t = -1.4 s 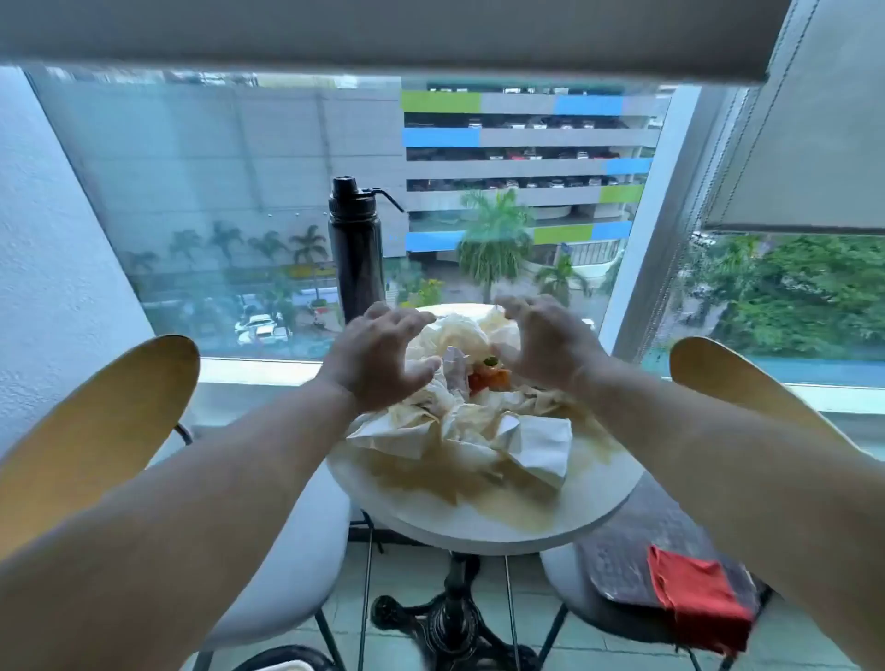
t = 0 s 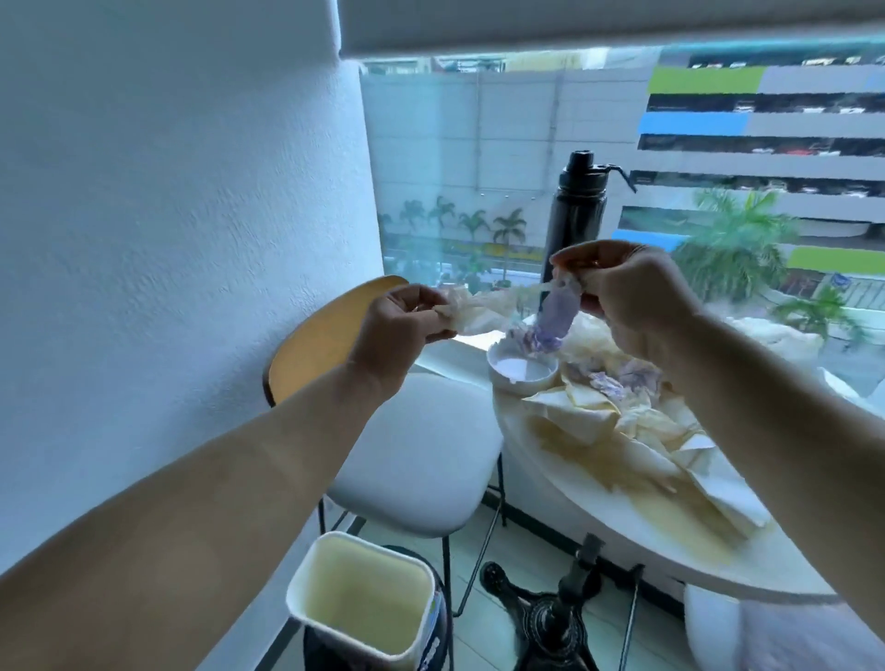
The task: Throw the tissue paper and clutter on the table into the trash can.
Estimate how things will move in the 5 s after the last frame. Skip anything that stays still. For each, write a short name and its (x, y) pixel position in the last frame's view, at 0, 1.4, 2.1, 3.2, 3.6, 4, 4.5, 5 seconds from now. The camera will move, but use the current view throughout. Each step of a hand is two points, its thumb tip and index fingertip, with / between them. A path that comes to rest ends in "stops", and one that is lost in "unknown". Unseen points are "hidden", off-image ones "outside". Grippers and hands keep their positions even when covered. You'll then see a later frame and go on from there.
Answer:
stained white tissue: (480, 310) (354, 616) stops
crumpled paper with orange wrapper: (556, 313) (397, 648) stops
crumpled stained tissue: hidden hidden hidden (673, 330) (674, 346) (653, 315) (650, 253) (602, 271)
large white tissue: hidden hidden hidden (729, 348) (735, 341) (759, 303) (775, 267) (731, 273)
left hand: (452, 323)/(446, 316) (313, 590)/(325, 578) (318, 433)/(318, 448) (649, 307)/(656, 316) (641, 345)/(691, 333) (639, 294)/(656, 295) (634, 269)/(642, 269) (575, 281)/(589, 268)
right hand: (570, 281)/(557, 263) (377, 578)/(366, 582) (397, 429)/(395, 425) (764, 327)/(749, 312) (758, 381)/(722, 353) (804, 293)/(799, 290) (792, 273)/(801, 233) (792, 283)/(775, 238)

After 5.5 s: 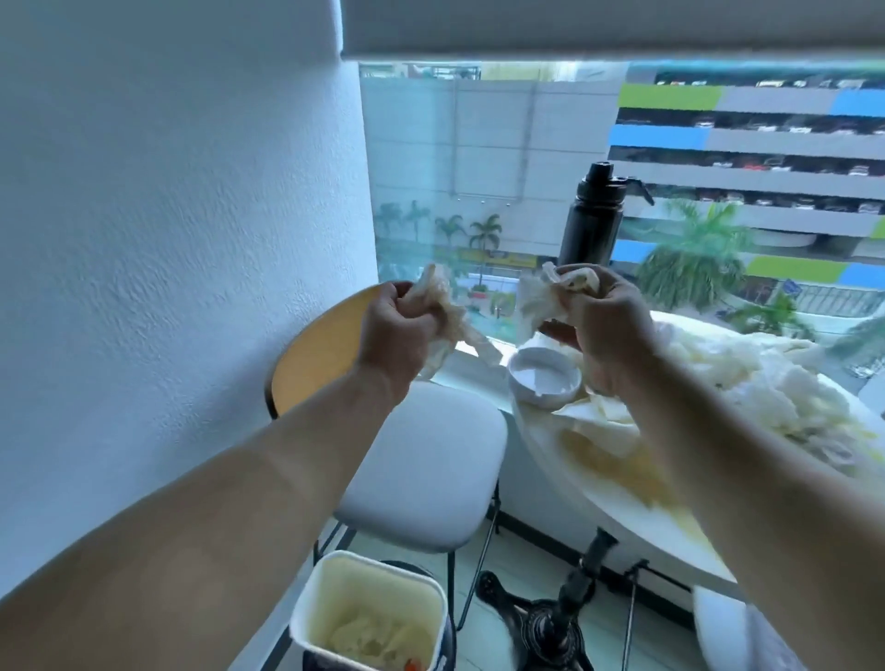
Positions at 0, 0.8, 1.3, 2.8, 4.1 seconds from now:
crumpled stained tissue: (440, 313) (324, 516) (344, 596) hidden hidden
large white tissue: (545, 296) (403, 520) (387, 593) hidden hidden
crumpled beige tissue: hidden hidden hidden (716, 369) (752, 357)
crumpled white tissue: (782, 399) (782, 399) (782, 399) (782, 399) (791, 381)
left hand: (452, 317)/(429, 300) (306, 534)/(317, 512) (327, 593)/(334, 581) (435, 346)/(439, 359) (712, 365)/(754, 338)
right hand: (559, 301)/(552, 281) (424, 530)/(415, 499) (394, 601)/(396, 587) (568, 370)/(556, 354) (805, 402)/(792, 391)

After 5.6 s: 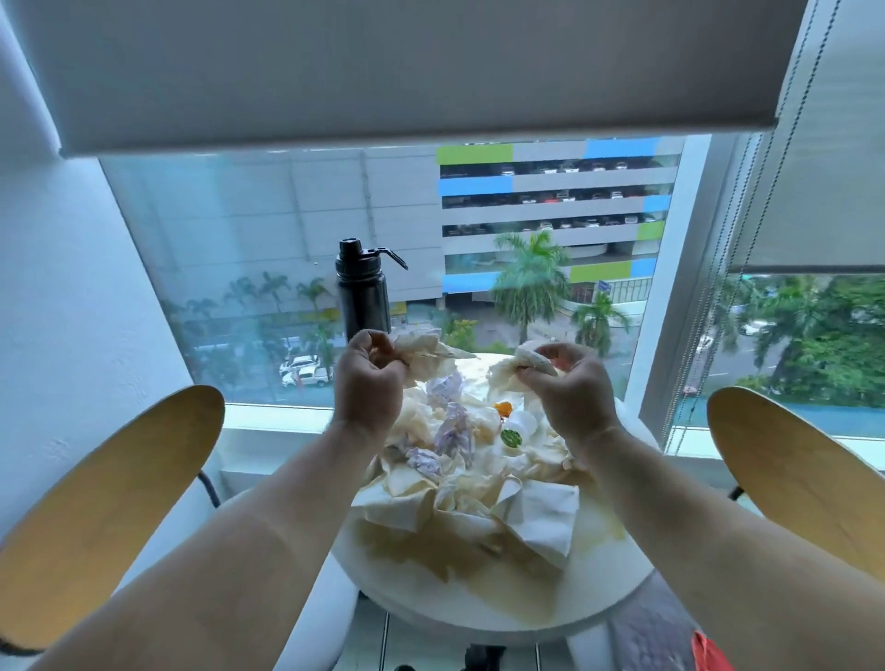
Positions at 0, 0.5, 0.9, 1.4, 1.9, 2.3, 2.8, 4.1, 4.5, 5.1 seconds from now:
crumpled beige tissue: (426, 356) (259, 410) (106, 570) outside outside stops
crumpled white tissue: (516, 371) (362, 415) (173, 540) outside outside stops
small lilac paper ball: (444, 389) (444, 389) (444, 389) (444, 389) (444, 389) (444, 389) (444, 389) (444, 389) (444, 389) (465, 374)
left hand: (399, 370)/(399, 355) (214, 454)/(239, 409) (62, 572)/(76, 555) outside outside outside (58, 623)/(66, 632) (450, 368)/(455, 367) (438, 370)/(467, 364) (465, 378)/(476, 363)
right hand: (519, 368)/(525, 362) (386, 391)/(370, 378) (207, 534)/(183, 508) outside outside outside (232, 583)/(185, 590) (579, 383)/(560, 371) (567, 363)/(560, 354) (565, 369)/(549, 367)

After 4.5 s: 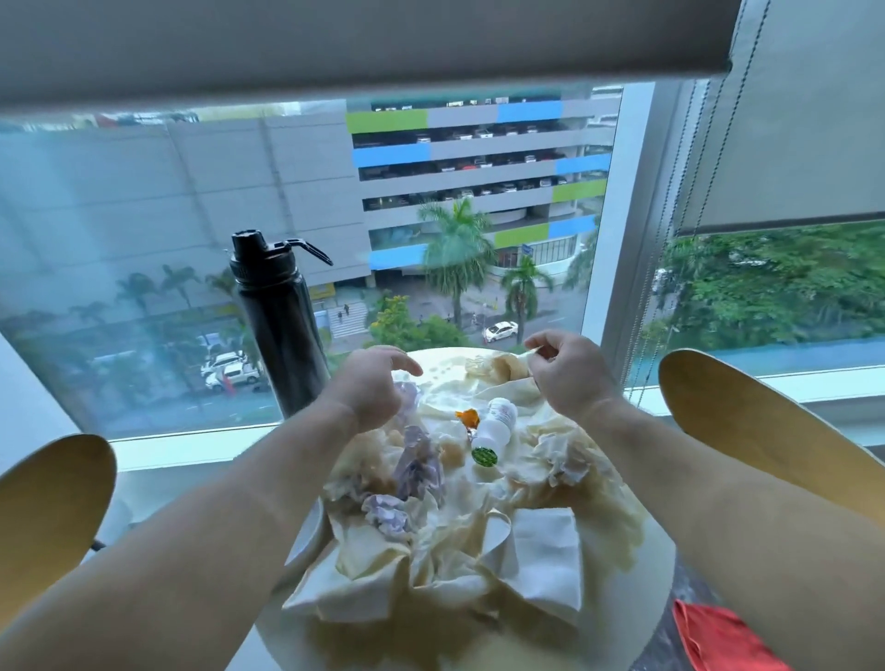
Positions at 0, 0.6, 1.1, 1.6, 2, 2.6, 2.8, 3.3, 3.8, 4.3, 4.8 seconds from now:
small lilac paper ball: (405, 396) (419, 383) (395, 338) (326, 376) (154, 463) outside outside outside outside stops
brown-stained tissue wad: (498, 368) (498, 367) (502, 331) (438, 353) (329, 381) outside outside outside outside stops
left hand: (387, 386)/(421, 372) (420, 387)/(430, 367) (404, 349)/(403, 339) (328, 392)/(327, 369) (167, 487)/(159, 444) outside outside outside outside outside outside
right hand: (535, 357)/(525, 347) (530, 360)/(513, 360) (536, 332)/(512, 322) (486, 378)/(449, 358) (345, 413)/(345, 394) outside outside outside outside outside outside/(99, 659)

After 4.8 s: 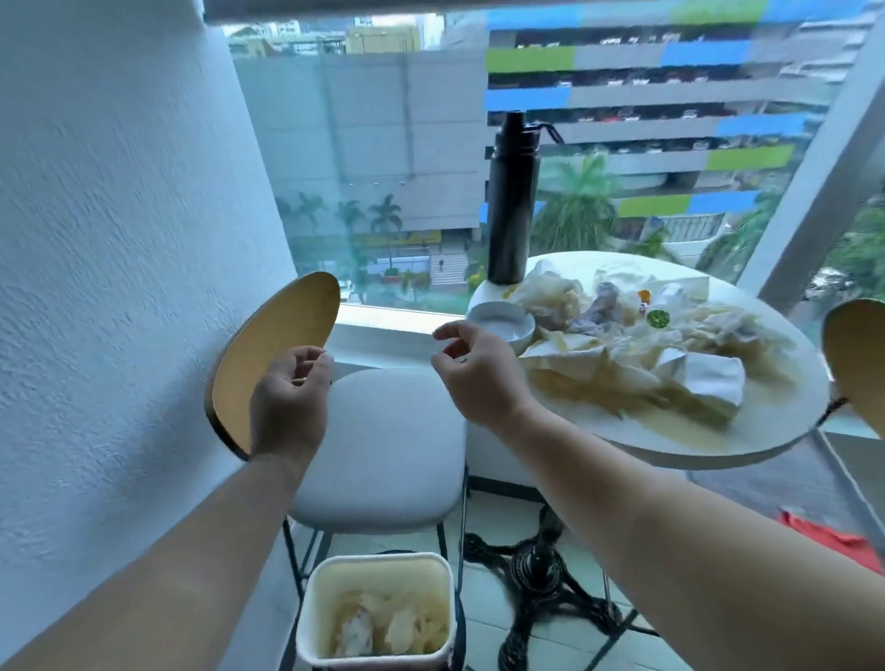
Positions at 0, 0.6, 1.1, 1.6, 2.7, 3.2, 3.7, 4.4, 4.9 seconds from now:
folded stained tissue: hidden hidden (694, 332) (677, 334) (653, 270) (628, 245) (466, 271) (304, 487) (349, 586)
crumpled tissue and paper wad: (730, 331) (733, 327) (735, 324) (732, 307) (715, 274) (706, 265) (552, 262) (351, 466) (392, 567)
left hand: (321, 352)/(329, 356) (582, 257)/(579, 261) (668, 321)/(724, 327) (670, 323)/(695, 331) (646, 270)/(643, 251) (590, 264)/(607, 247) (446, 291)/(450, 260) (299, 497)/(299, 480) (345, 599)/(348, 573)
right hand: (442, 353)/(434, 339) (709, 286)/(699, 269) (751, 328)/(729, 297) (754, 304)/(738, 305) (723, 291)/(719, 262) (703, 277)/(716, 254) (542, 291)/(542, 255) (368, 470)/(367, 452) (411, 557)/(393, 560)

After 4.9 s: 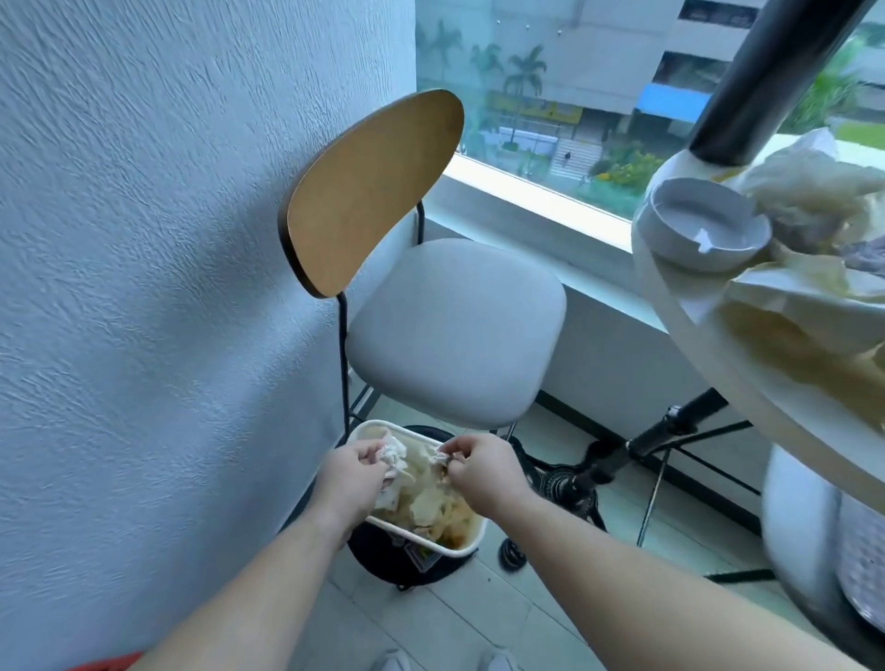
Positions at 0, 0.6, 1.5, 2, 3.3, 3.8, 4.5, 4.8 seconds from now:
folded stained tissue: (389, 461) (395, 498) hidden hidden hidden hidden hidden hidden
crumpled tissue and paper wad: (438, 463) (443, 524) hidden hidden hidden hidden hidden hidden
long crumpled lilac paper: outside outside outside outside outside outside (605, 74) (416, 198)
small white bottle with green lid: outside outside outside hidden outside outside (823, 83) (554, 190)
left hand: (381, 472)/(391, 447) (368, 471)/(368, 443) (491, 206)/(505, 212) outside outside outside (631, 40)/(610, 47) (423, 186)/(405, 169)
right hand: (461, 460)/(440, 454) (453, 451)/(439, 444) (661, 238)/(638, 212) outside outside outside (802, 88)/(813, 90) (550, 186)/(571, 191)

